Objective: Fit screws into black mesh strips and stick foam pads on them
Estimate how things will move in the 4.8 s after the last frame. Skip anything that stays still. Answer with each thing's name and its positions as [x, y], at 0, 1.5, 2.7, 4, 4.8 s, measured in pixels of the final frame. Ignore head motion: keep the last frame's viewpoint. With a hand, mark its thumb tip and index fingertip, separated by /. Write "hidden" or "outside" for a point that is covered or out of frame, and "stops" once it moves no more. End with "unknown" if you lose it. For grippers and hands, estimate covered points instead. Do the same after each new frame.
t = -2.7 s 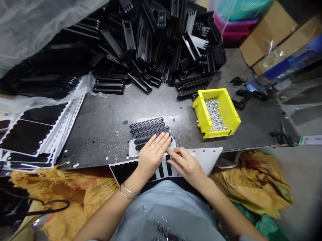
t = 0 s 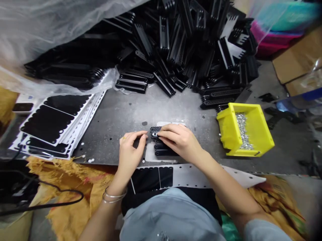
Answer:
first bunch of black mesh strips: [166, 143] [166, 143] [166, 143] [166, 143] [126, 168]
black foam pad: [157, 135] [165, 134] hidden [168, 134] hidden
left hand: [145, 137]/[147, 134] [151, 133]/[150, 139] [146, 134]/[148, 128] [151, 129]/[150, 133] [136, 186]/[111, 158]
right hand: [161, 137]/[155, 134] [181, 133]/[178, 134] [168, 133]/[161, 124] [179, 127]/[175, 127] [225, 151]/[215, 141]

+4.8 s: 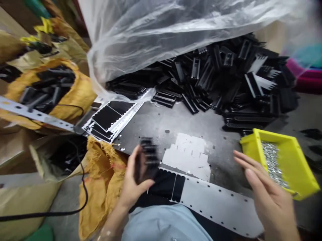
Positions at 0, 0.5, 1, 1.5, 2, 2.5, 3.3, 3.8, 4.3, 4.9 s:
right hand: [243, 170]/[233, 159] [214, 151]/[205, 146] [187, 108]/[190, 92] [199, 172]/[191, 147] [212, 168]/[209, 156] [208, 155]/[209, 154] [208, 170]/[205, 170] [189, 127]/[185, 125] [195, 134]/[192, 128] [203, 166]/[203, 168]

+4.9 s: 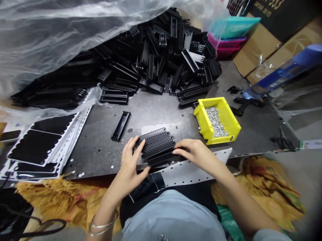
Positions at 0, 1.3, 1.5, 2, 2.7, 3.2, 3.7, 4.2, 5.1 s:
left hand: [148, 164]/[145, 141] [161, 159]/[149, 129] [160, 159]/[152, 129] [158, 161]/[149, 134] [154, 139]/[158, 139] [139, 139]/[141, 138] [153, 145]/[157, 142] [142, 146]/[146, 143] [140, 149]/[143, 144]
right hand: [172, 152]/[172, 153] [211, 128]/[209, 130] [218, 122]/[215, 122] [160, 148]/[151, 143] [170, 130]/[168, 131] [170, 132]/[166, 132] [163, 140]/[163, 140] [172, 140]/[168, 134] [175, 141]/[173, 139]

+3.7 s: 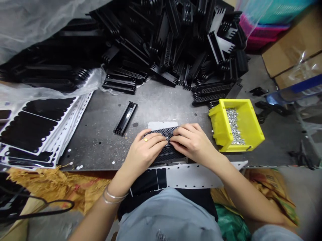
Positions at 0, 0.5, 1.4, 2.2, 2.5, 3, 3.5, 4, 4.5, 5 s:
left hand: [161, 145]/[166, 143] [148, 145]/[153, 142] [145, 147]/[149, 143] [148, 150]/[152, 149] [147, 150]/[152, 149] [155, 160]/[152, 150] [165, 160]/[153, 128] [158, 165]/[143, 134] [156, 160]/[161, 156] [152, 159]/[153, 159]
right hand: [173, 141]/[172, 140] [182, 142]/[179, 135] [186, 144]/[183, 141] [172, 145]/[172, 143] [184, 148]/[183, 147] [184, 159]/[182, 152] [229, 137]/[229, 139] [230, 132]/[228, 129] [175, 157]/[171, 152] [177, 154]/[176, 151]

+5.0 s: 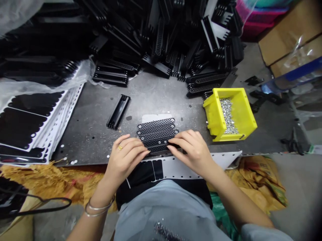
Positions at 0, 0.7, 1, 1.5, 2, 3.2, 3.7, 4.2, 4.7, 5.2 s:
white backing sheet with black foam pads: [174, 168] [174, 168] [174, 168] [174, 168] [175, 170] [176, 170] [171, 165] [171, 165] [186, 166] [184, 166]
black foam pad: hidden hidden hidden hidden hidden [151, 153] [151, 153] [160, 149] [163, 149] [163, 149]
left hand: [146, 151]/[147, 150] [146, 154]/[147, 150] [144, 154]/[148, 148] [144, 157]/[149, 148] [143, 167]/[145, 163] [153, 167]/[153, 167] [143, 152]/[144, 156] [144, 151]/[143, 156] [147, 165]/[151, 171] [149, 162]/[152, 172]
right hand: [171, 145]/[170, 142] [180, 151]/[177, 147] [154, 149]/[153, 149] [152, 162]/[147, 156] [175, 166]/[168, 161] [154, 158]/[151, 156] [154, 158]/[151, 154] [176, 148]/[172, 147] [158, 175]/[151, 168] [164, 180]/[157, 175]

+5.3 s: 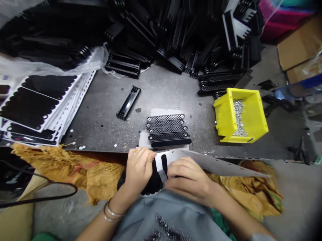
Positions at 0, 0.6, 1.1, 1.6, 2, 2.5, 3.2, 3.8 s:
white backing sheet with black foam pads: [184, 159] [179, 159] [179, 159] [179, 159] [186, 161] [185, 162] [177, 159] [176, 160]
black foam pad: [163, 176] [150, 137] [162, 135] stops
black foam pad: hidden hidden hidden hidden hidden hidden [153, 130] [160, 130]
left hand: [151, 152]/[154, 162] [145, 137]/[148, 138] [148, 136]/[147, 141] [146, 137]/[146, 140] [148, 157]/[150, 161] [154, 153]/[156, 159] [143, 131]/[145, 132] [148, 131]/[147, 136]
right hand: [174, 186]/[170, 183] [157, 143]/[153, 140] [177, 137]/[173, 133] [183, 136]/[179, 135] [159, 164]/[155, 155] [163, 167]/[159, 156] [157, 133]/[153, 132] [169, 133]/[166, 129]

